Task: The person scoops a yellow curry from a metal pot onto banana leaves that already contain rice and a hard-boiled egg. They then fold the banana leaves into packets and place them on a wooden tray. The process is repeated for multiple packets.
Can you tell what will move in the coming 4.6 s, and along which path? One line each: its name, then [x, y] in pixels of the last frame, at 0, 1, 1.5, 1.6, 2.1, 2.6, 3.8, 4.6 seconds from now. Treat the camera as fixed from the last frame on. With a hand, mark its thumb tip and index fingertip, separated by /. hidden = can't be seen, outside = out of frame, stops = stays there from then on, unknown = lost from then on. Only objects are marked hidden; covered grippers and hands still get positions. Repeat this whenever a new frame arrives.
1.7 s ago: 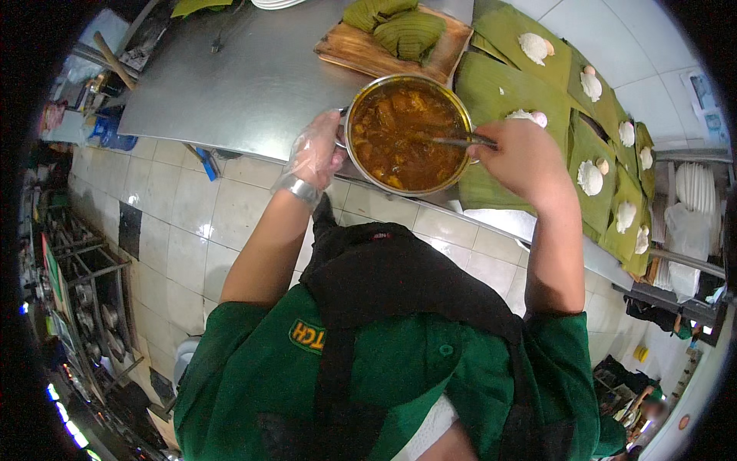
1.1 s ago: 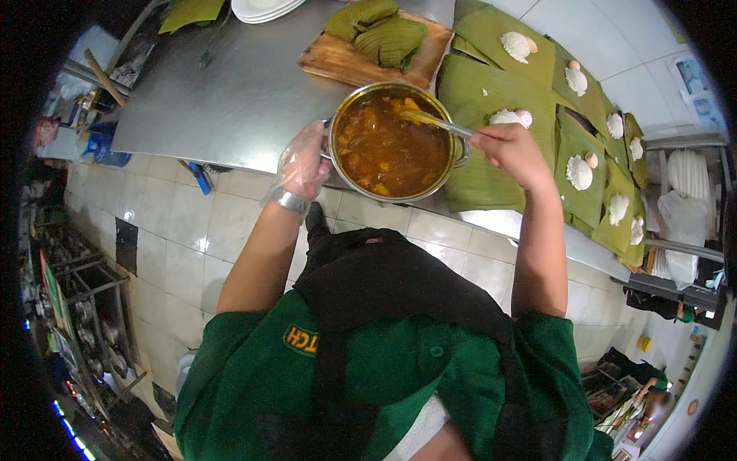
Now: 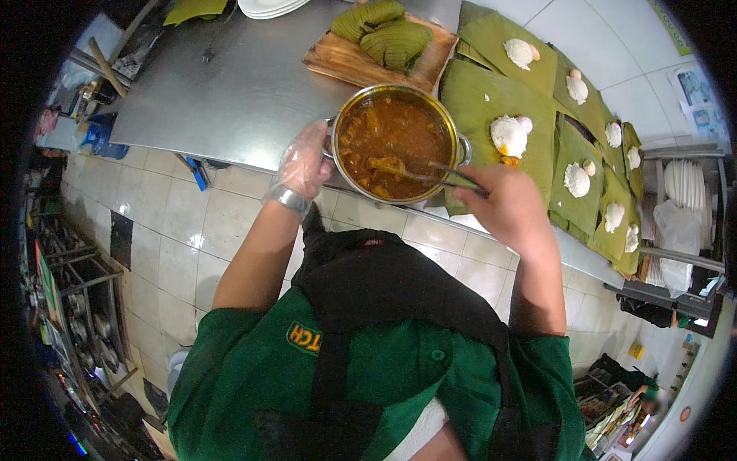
metal tongs: [431, 175] [440, 140] [445, 140] [460, 141] [538, 171] [468, 158] [445, 155] [436, 141]
right hand: [463, 191]/[464, 174] [467, 158]/[463, 138] [473, 155]/[471, 140] [488, 155]/[486, 144] [558, 187]/[562, 185] [492, 178]/[499, 168] [465, 165]/[464, 151] [452, 158]/[456, 145]

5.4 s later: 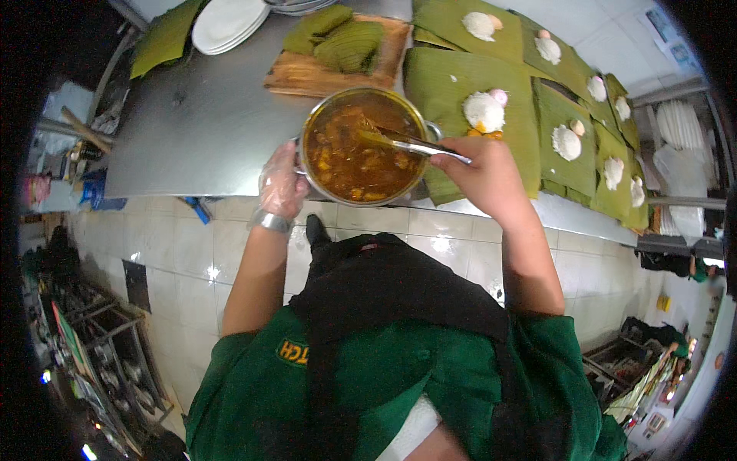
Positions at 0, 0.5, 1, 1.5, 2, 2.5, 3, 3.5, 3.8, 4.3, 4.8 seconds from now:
metal tongs: [415, 145] [517, 156] [421, 140] [407, 133] [514, 134] [544, 147] [390, 122] [383, 131] [406, 136] [377, 132] [385, 124]
left hand: [288, 143]/[298, 144] [284, 143]/[297, 144] [289, 143]/[300, 143] [295, 148]/[303, 146] [286, 143]/[298, 145] [287, 143]/[298, 144] [290, 142]/[303, 146] [298, 149]/[303, 146] [296, 149]/[301, 149] [302, 170]/[300, 144] [300, 180]/[297, 140]
right hand: [436, 161]/[442, 150] [536, 170]/[543, 171] [440, 159]/[452, 149] [431, 143]/[435, 136] [546, 159]/[543, 154] [555, 162]/[561, 158] [411, 132]/[416, 120] [394, 135]/[398, 122] [428, 141]/[436, 135] [389, 144]/[391, 129] [396, 135]/[404, 124]

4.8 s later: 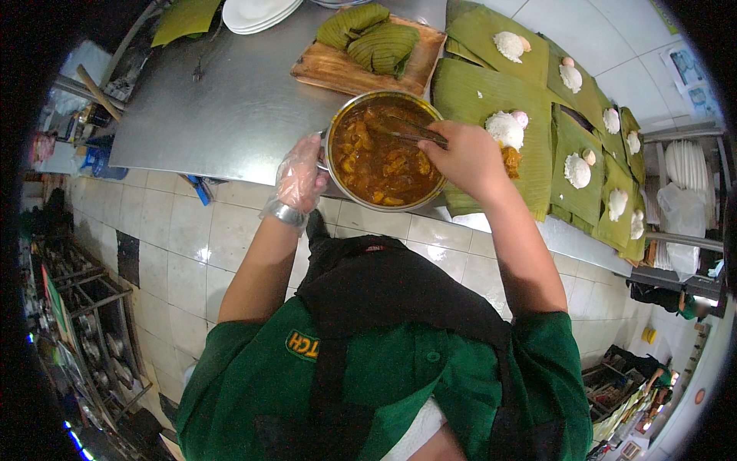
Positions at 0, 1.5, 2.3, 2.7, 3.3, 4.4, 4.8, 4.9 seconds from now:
metal pot of curry: [388, 150] [387, 149] [391, 154] [396, 152] [409, 153] stops
metal tongs: [412, 131] [453, 156] [458, 166] [461, 173] [453, 162] [533, 176] [449, 160] [446, 159]
left hand: [315, 175]/[318, 134] [312, 135]/[321, 140] [314, 130]/[323, 141] [310, 132]/[320, 153] [324, 126]/[334, 155] stops
right hand: [422, 144]/[429, 133] [486, 169]/[491, 176] [481, 184]/[482, 200] [481, 193]/[479, 205] [472, 176]/[475, 189] [548, 194]/[548, 209] [468, 171]/[472, 187] [468, 172]/[469, 186]

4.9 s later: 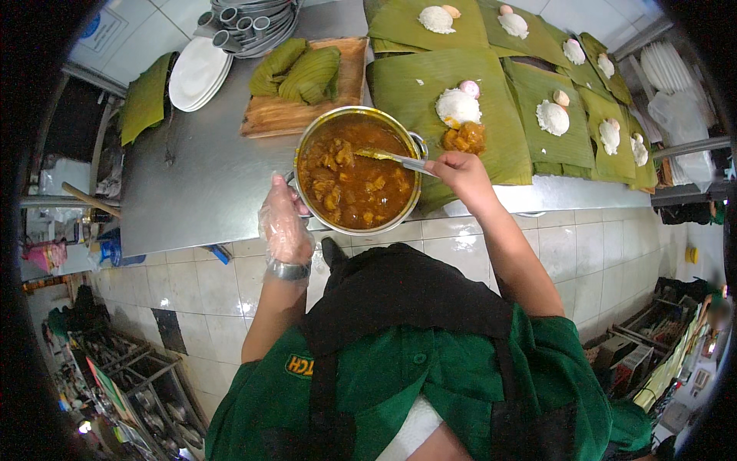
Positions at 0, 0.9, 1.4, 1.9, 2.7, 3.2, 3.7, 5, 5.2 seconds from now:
metal pot of curry: [358, 169] [349, 175] [351, 173] [323, 189] [217, 173] [205, 162] stops
metal tongs: [401, 160] [508, 135] [470, 144] [352, 186] [212, 173] stops
banana leaf wrap with rice and pink egg: [450, 118] [450, 118] [450, 118] [450, 118] [450, 118] [447, 126] [445, 140] [425, 146] [425, 145]
left hand: [272, 175]/[289, 195] [272, 187]/[291, 186] [273, 185]/[293, 186] [250, 207]/[272, 201] [164, 196]/[181, 191] [343, 160]/[347, 148] [383, 138]/[373, 140] [351, 163]/[322, 153] [358, 157]/[342, 153]
right hand: [429, 164]/[437, 177] [533, 142]/[544, 149] [492, 154]/[501, 156] [371, 196]/[381, 179] [280, 165]/[289, 129] [508, 173]/[506, 172] [506, 184]/[512, 178] [495, 125]/[496, 119] [498, 118]/[497, 109]

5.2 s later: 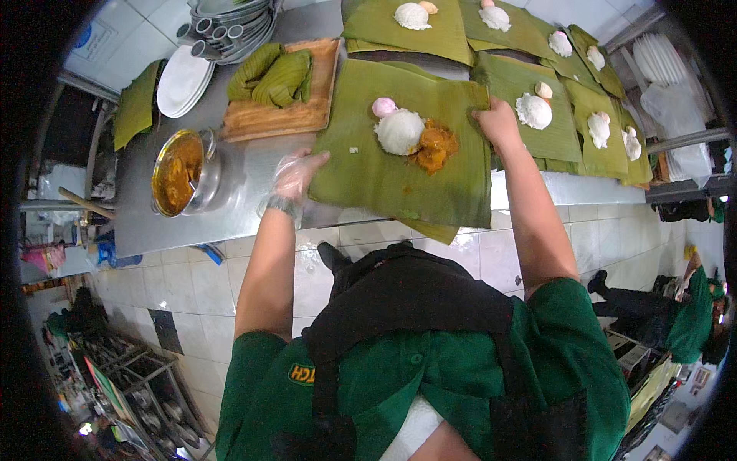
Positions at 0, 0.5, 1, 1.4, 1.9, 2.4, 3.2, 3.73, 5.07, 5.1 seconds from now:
banana leaf wrap with rice and pink egg: [401, 144] [409, 138] [406, 137] [414, 134] [423, 134] [430, 135] [426, 133] [405, 122] [443, 151] [442, 148]
left hand: [330, 158]/[316, 154] [341, 155]/[336, 144] [335, 194]/[365, 155] [379, 146]/[391, 139] [426, 95]/[426, 88] [418, 105]/[428, 99] [418, 115]/[424, 107] [371, 115]/[373, 108] [384, 148]/[405, 114] [388, 147]/[404, 112]
right hand: [474, 113]/[473, 104] [467, 97]/[469, 86] [445, 95]/[446, 85] [440, 87]/[444, 84] [419, 131]/[450, 97] [435, 129]/[448, 99] [411, 144]/[440, 107] [400, 152]/[430, 121] [379, 162]/[389, 132] [375, 180]/[380, 159]

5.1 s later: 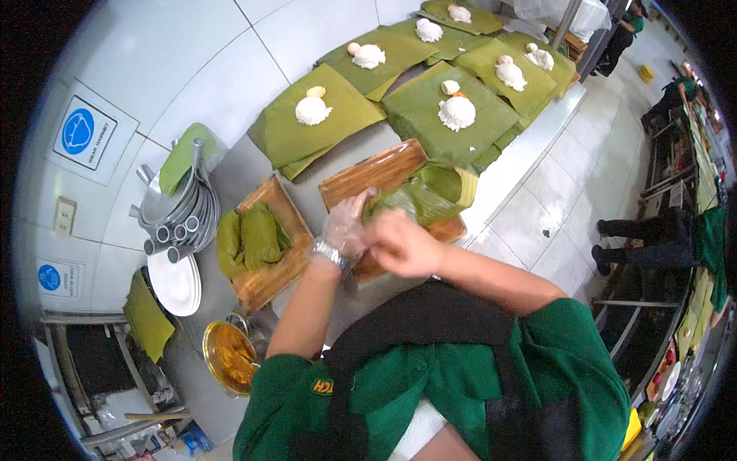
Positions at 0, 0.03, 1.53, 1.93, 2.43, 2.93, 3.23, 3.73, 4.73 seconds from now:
banana leaf wrap with rice and pink egg: [417, 198] [414, 197] [425, 246] [412, 218] [407, 204] [364, 189] [301, 206] [296, 204] [386, 191]
wooden tray with leaf packets: [268, 244] [268, 244] [268, 244] [268, 244] [268, 244] [268, 244] [268, 244] [276, 242] [358, 232]
left hand: [374, 232]/[369, 195] [377, 230]/[367, 193] [410, 254]/[420, 210] [429, 254]/[394, 191] [423, 226]/[395, 193] [343, 189]/[349, 187] [266, 210]/[270, 204] [227, 244]/[231, 251] [281, 226]/[310, 227]
right hand: [382, 251]/[372, 225] [389, 266]/[380, 249] [431, 252]/[415, 232] [406, 227]/[401, 174] [409, 172]/[388, 164] [360, 205]/[362, 177] [291, 182]/[298, 175] [277, 190]/[292, 187] [370, 178]/[390, 160]

